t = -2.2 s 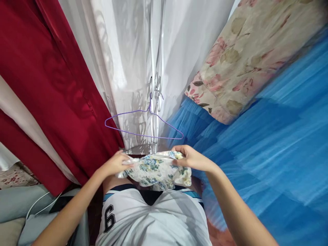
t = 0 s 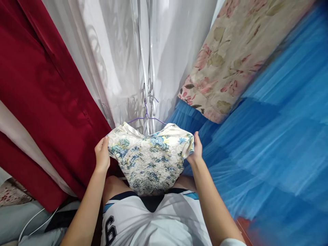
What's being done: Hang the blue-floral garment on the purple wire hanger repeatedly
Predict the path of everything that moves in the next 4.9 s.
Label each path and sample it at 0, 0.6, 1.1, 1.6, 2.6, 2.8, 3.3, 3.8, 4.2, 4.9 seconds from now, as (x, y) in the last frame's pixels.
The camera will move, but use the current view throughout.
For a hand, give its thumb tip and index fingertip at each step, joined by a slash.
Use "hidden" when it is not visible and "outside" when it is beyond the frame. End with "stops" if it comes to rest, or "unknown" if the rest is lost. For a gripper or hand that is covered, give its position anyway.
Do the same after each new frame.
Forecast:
white blue-floral garment: (151, 157) (153, 159) (124, 179) (146, 148) (149, 154) (149, 153) (145, 154) (149, 155) (149, 154) (153, 153)
purple wire hanger: (148, 124) (138, 131) (138, 148) (153, 118) (152, 127) (153, 128) (152, 127) (154, 126) stops
left hand: (108, 138)/(112, 137) (127, 139)/(128, 138) (155, 131)/(159, 141) unknown
right hand: (183, 131)/(174, 134) (174, 125)/(165, 133) (172, 157)/(168, 160) (185, 131)/(182, 135) (154, 169)/(153, 178) (149, 170)/(151, 178) (154, 174)/(156, 179) (155, 178)/(156, 183) (156, 175)/(155, 179) (158, 134)/(158, 137)

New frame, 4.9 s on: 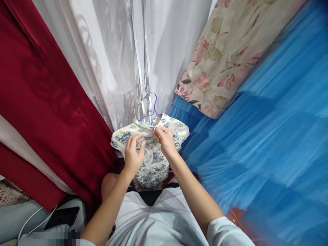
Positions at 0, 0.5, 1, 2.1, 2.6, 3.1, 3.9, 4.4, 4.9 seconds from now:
white blue-floral garment: (150, 150) (151, 150) (148, 145) (163, 183) (168, 178) (156, 160) (156, 149) (146, 146) (149, 147)
left hand: (148, 150)/(148, 145) (151, 127)/(152, 128) (111, 136)/(113, 135) (161, 158)/(163, 158) (152, 178)/(149, 182) (130, 158)/(133, 153) (142, 146)/(135, 147) (119, 129)/(115, 129) (119, 120)/(115, 122)
right hand: (155, 131)/(154, 134) (154, 130)/(155, 134) (155, 150)/(158, 156) (163, 170)/(161, 172) (184, 146)/(186, 156) (177, 135)/(175, 139) (162, 112)/(162, 118) (170, 117)/(169, 122) (168, 120)/(177, 126)

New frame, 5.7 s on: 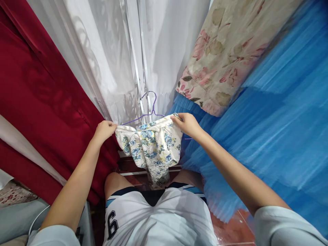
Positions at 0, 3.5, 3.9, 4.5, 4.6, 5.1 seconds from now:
white blue-floral garment: (151, 147) hidden (143, 153) (145, 151) (145, 151) (143, 148)
purple wire hanger: (151, 120) hidden (134, 125) stops
right hand: (172, 118)/(182, 124) (167, 218)/(157, 203) (157, 170)/(158, 173) (151, 166)/(151, 172) (150, 169)/(148, 172) (149, 130)/(148, 137)

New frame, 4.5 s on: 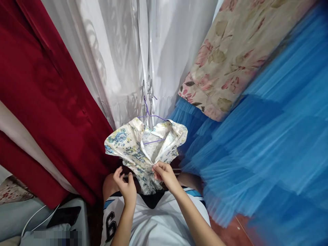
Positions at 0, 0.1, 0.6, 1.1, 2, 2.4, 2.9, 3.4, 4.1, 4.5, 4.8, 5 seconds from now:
white blue-floral garment: (147, 152) (147, 151) (146, 149) (149, 152) (150, 164) (166, 184) (165, 160) (150, 158) (153, 153) (153, 151) (155, 150) (148, 173)
purple wire hanger: (149, 128) (149, 128) (149, 128) (149, 128) (149, 128) (149, 128) (149, 128) (149, 128) (145, 123) (141, 119) (137, 117) (122, 135)
left hand: (131, 172)/(123, 168) (142, 173)/(137, 167) (151, 171)/(152, 175) (148, 134)/(151, 130) (134, 154)/(135, 154) (165, 166)/(167, 162) (151, 163)/(152, 160) (111, 155)/(112, 159) (125, 123)/(122, 117) (126, 119)/(125, 123) (125, 119)/(124, 123) (123, 123)/(125, 131)
right hand: (154, 166)/(153, 172) (152, 169)/(150, 173) (153, 131)/(152, 137) (153, 134)/(151, 140) (153, 167)/(154, 170) (164, 173)/(163, 172) (172, 125)/(173, 125) (167, 128)/(161, 122) (179, 131)/(182, 138) (174, 124)/(176, 131) (171, 120)/(171, 127) (170, 146)/(157, 153)

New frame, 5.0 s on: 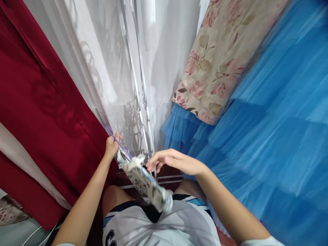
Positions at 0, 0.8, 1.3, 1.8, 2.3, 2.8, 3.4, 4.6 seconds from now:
white blue-floral garment: (146, 183) (144, 174) (148, 163) (151, 160) (149, 161) (160, 156) (156, 161) (163, 156)
purple wire hanger: (119, 145) (153, 143) (142, 137) (147, 137) stops
left hand: (120, 133)/(122, 140) (186, 134)/(195, 133) (118, 161)/(126, 154) (138, 179)/(135, 172) (131, 181)/(121, 175) (154, 184)/(157, 187) (149, 157)/(150, 149) (140, 163)/(141, 164)
right hand: (162, 155)/(151, 162) (202, 156)/(195, 154) (185, 137)/(178, 138) (154, 174)/(154, 180) (153, 175)/(155, 181) (156, 166)/(156, 171) (155, 136)/(155, 140) (184, 166)/(184, 171)

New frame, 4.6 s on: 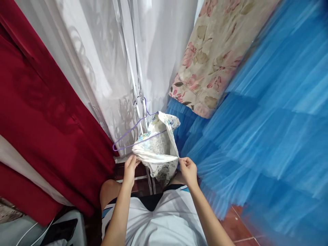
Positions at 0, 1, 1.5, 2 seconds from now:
white blue-floral garment: (160, 149) (170, 149) (171, 177) (175, 186)
left hand: (137, 156)/(138, 157) (163, 155)/(166, 158) (178, 167)/(182, 159) (174, 177)/(177, 176)
right hand: (180, 159)/(180, 163) (166, 143)/(160, 145) (167, 181)/(169, 183) (175, 185)/(178, 184)

